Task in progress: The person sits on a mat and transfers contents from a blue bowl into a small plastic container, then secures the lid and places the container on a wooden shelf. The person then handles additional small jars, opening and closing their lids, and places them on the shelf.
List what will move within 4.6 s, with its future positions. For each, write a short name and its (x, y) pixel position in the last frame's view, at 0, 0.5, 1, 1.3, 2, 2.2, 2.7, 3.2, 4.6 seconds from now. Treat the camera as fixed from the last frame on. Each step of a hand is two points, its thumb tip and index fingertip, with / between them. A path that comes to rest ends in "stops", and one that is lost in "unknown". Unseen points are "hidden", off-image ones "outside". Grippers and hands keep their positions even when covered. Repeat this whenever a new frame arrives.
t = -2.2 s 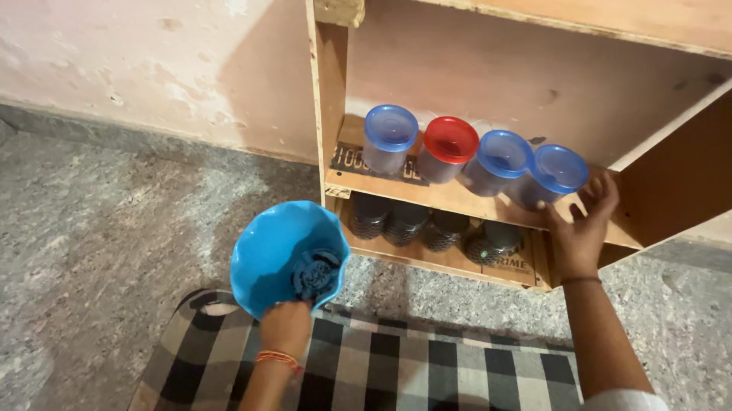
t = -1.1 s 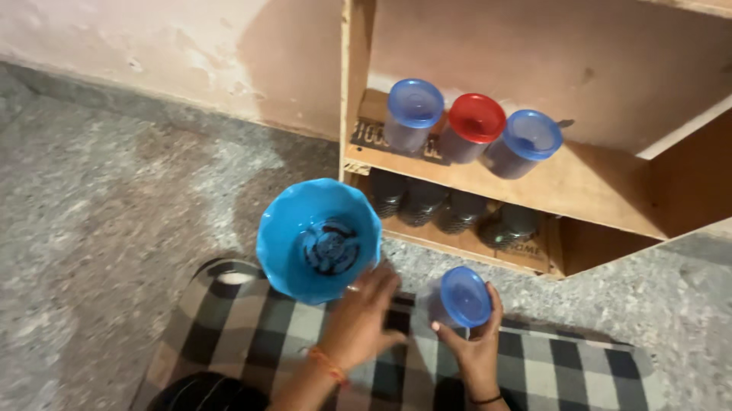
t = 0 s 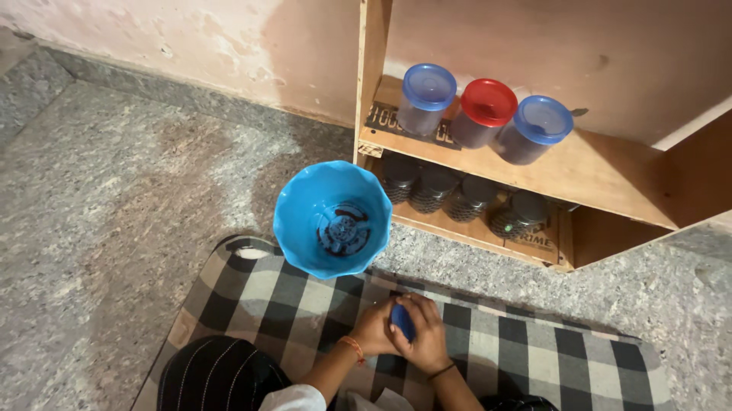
clear plastic container with brown contents: (392, 322) (394, 355) (406, 320) (400, 329) (401, 312) (402, 296) (403, 313) (407, 296) (400, 298)
round blue plastic lid: (401, 321) (407, 351) (416, 317) (410, 326) (411, 309) (417, 294) (413, 312) (417, 292) (433, 322)
left hand: (412, 346)/(408, 299) (389, 374)/(407, 351) (416, 336)/(414, 299) (406, 359)/(421, 312) (414, 335)/(414, 288) (414, 323)/(405, 274) (411, 346)/(412, 303) (403, 326)/(407, 283) (410, 329)/(393, 274)
right hand: (392, 324)/(401, 299) (401, 366)/(397, 331) (407, 316)/(415, 294) (398, 342)/(402, 315) (408, 317)/(413, 289) (409, 317)/(428, 280) (412, 322)/(414, 291) (411, 301)/(419, 281) (447, 317)/(442, 300)

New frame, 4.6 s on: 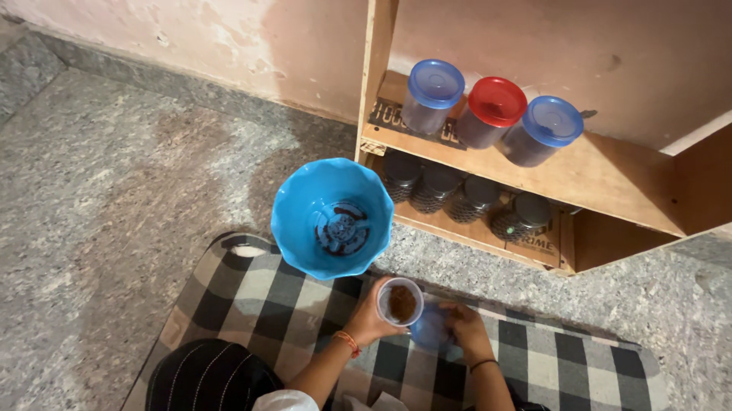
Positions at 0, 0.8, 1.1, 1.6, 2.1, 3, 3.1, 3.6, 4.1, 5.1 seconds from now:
blue scalloped plastic bowl: (333, 218) (333, 218) (334, 219) (432, 254) (438, 249) (433, 272) (433, 278) (436, 295) (434, 299) (447, 273)
clear plastic container with brown contents: (399, 303) (398, 315) (397, 317) (401, 330) stops
round blue plastic lid: (431, 326) (437, 345) stops
left hand: (408, 334)/(392, 276) (354, 268)/(356, 284) (332, 264)/(337, 259) (384, 287)/(385, 273) (320, 256)/(362, 239) (328, 260)/(377, 251) (339, 261)/(380, 257) (351, 269)/(381, 266) (321, 271)/(366, 257) (327, 268)/(369, 257)
right hand: (445, 321)/(440, 304) (422, 305)/(429, 293) (417, 308)/(423, 293) (469, 286)/(476, 277) (479, 285)/(481, 285) (478, 311)/(498, 288) (474, 315)/(497, 291) (478, 321)/(492, 298) (489, 322)/(486, 298) (483, 316)/(489, 301)

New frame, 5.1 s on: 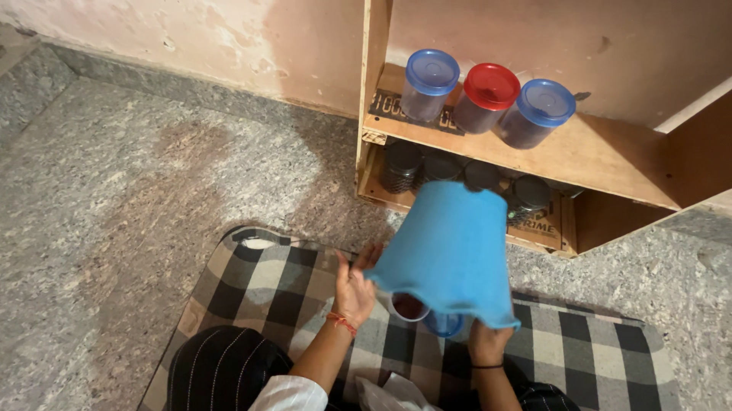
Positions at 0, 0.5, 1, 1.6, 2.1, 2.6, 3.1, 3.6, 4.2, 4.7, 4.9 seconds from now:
blue scalloped plastic bowl: (448, 251) (444, 265) (450, 255) (441, 262) (443, 257) (472, 255) (433, 242) (279, 201) (305, 185) stops
left hand: (334, 255)/(374, 245) (329, 251)/(364, 240) (331, 254)/(356, 241) (332, 250)/(363, 241) (329, 251)/(360, 240) (390, 270)/(403, 248) (384, 265)/(384, 257) (307, 247)/(309, 241) (320, 226)/(327, 223) (406, 304)/(394, 256) (405, 330)/(406, 267)
right hand: (486, 297)/(492, 282) (498, 303)/(497, 280) (485, 298)/(505, 281) (491, 297)/(499, 276) (492, 297)/(502, 279) (499, 287)/(499, 281) (518, 296)/(502, 270) (500, 281)/(482, 270) (490, 280)/(476, 275) (460, 294)/(464, 283) (449, 306)/(457, 289)

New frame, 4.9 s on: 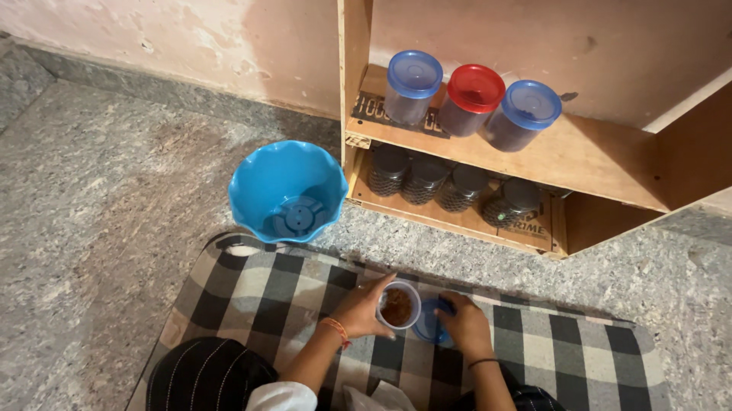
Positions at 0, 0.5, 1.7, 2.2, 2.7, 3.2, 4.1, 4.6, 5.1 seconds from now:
clear plastic container with brown contents: (397, 305) (391, 289) (387, 291) (382, 290) (388, 296) (391, 294) (395, 284) (395, 280) (388, 275)
round blue plastic lid: (432, 321) (430, 321) (422, 324) (418, 322) (419, 310) (419, 303) (446, 268) (452, 269) (445, 270)
left hand: (391, 337)/(392, 273) (397, 310)/(378, 261) (401, 318)/(377, 263) (404, 313)/(381, 269) (406, 319)/(383, 268) (406, 321)/(387, 271) (408, 314)/(386, 261) (407, 311)/(382, 261) (406, 303)/(377, 260)
right hand: (436, 311)/(444, 293) (432, 321)/(439, 297) (439, 309)/(442, 305) (437, 307)/(443, 305) (437, 303)/(438, 295) (426, 305)/(427, 296) (466, 285)/(468, 284) (469, 286)/(470, 281) (458, 290)/(461, 286)

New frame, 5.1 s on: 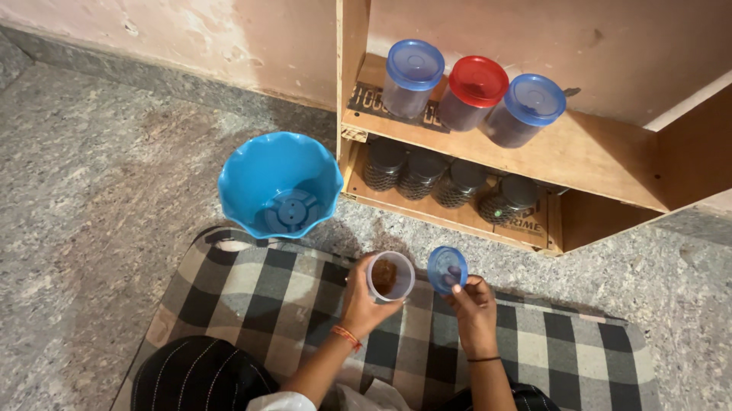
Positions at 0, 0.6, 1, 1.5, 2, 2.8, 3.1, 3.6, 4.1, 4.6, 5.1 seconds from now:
clear plastic container with brown contents: (389, 276) (395, 289) (393, 292) (396, 300) (395, 305) stops
round blue plastic lid: (447, 271) (414, 283) (404, 288) (409, 296) (407, 304) stops
left hand: (404, 300)/(374, 256) (411, 312)/(384, 257) (410, 316)/(391, 261) (406, 323)/(400, 271) (405, 332)/(398, 277) (406, 333)/(397, 279) (404, 335)/(398, 278) (404, 333)/(398, 280) stops
right hand: (456, 287)/(460, 283) (413, 310)/(423, 301) (408, 316)/(416, 305) (403, 321)/(415, 293) (401, 335)/(406, 281) (402, 335)/(404, 283) (402, 337)/(401, 289) (402, 333)/(403, 285) (397, 323)/(409, 279) (398, 335)/(402, 284) (396, 330)/(403, 284)

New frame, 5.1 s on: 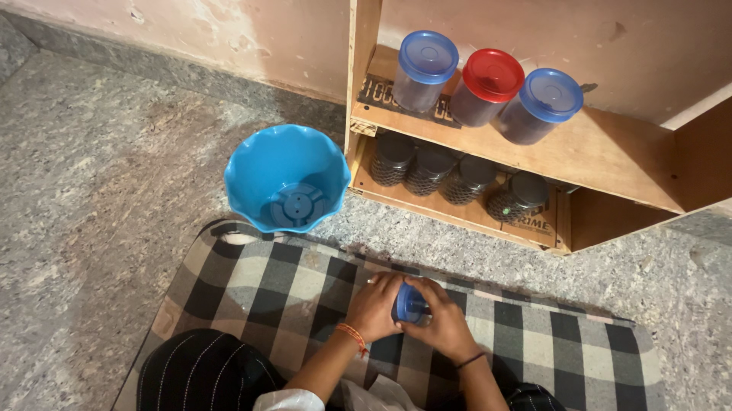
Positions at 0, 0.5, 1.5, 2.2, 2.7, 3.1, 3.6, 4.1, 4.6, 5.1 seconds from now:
clear plastic container with brown contents: (398, 303) (400, 300) (398, 298) (391, 287) (410, 301) (413, 304) (416, 303) (420, 309) (423, 306) (428, 315)
round blue plastic lid: (411, 301) (413, 297) (410, 295) (394, 279) (414, 295) (418, 300) (420, 298) (429, 303) (430, 302) (438, 307)
left hand: (408, 322)/(405, 278) (407, 324)/(404, 275) (408, 320)/(400, 271) (408, 305)/(392, 266) (419, 328)/(412, 271) (422, 332)/(416, 272) (428, 322)/(416, 273) (423, 341)/(430, 285) (433, 334)/(424, 281) (435, 349)/(439, 290)
right hand: (402, 324)/(410, 278) (402, 323)/(412, 273) (400, 320)/(414, 272) (399, 311)/(416, 269) (405, 327)/(436, 260) (400, 332)/(439, 263) (400, 320)/(442, 267) (420, 325)/(449, 261) (414, 325)/(458, 266) (435, 330)/(460, 257)

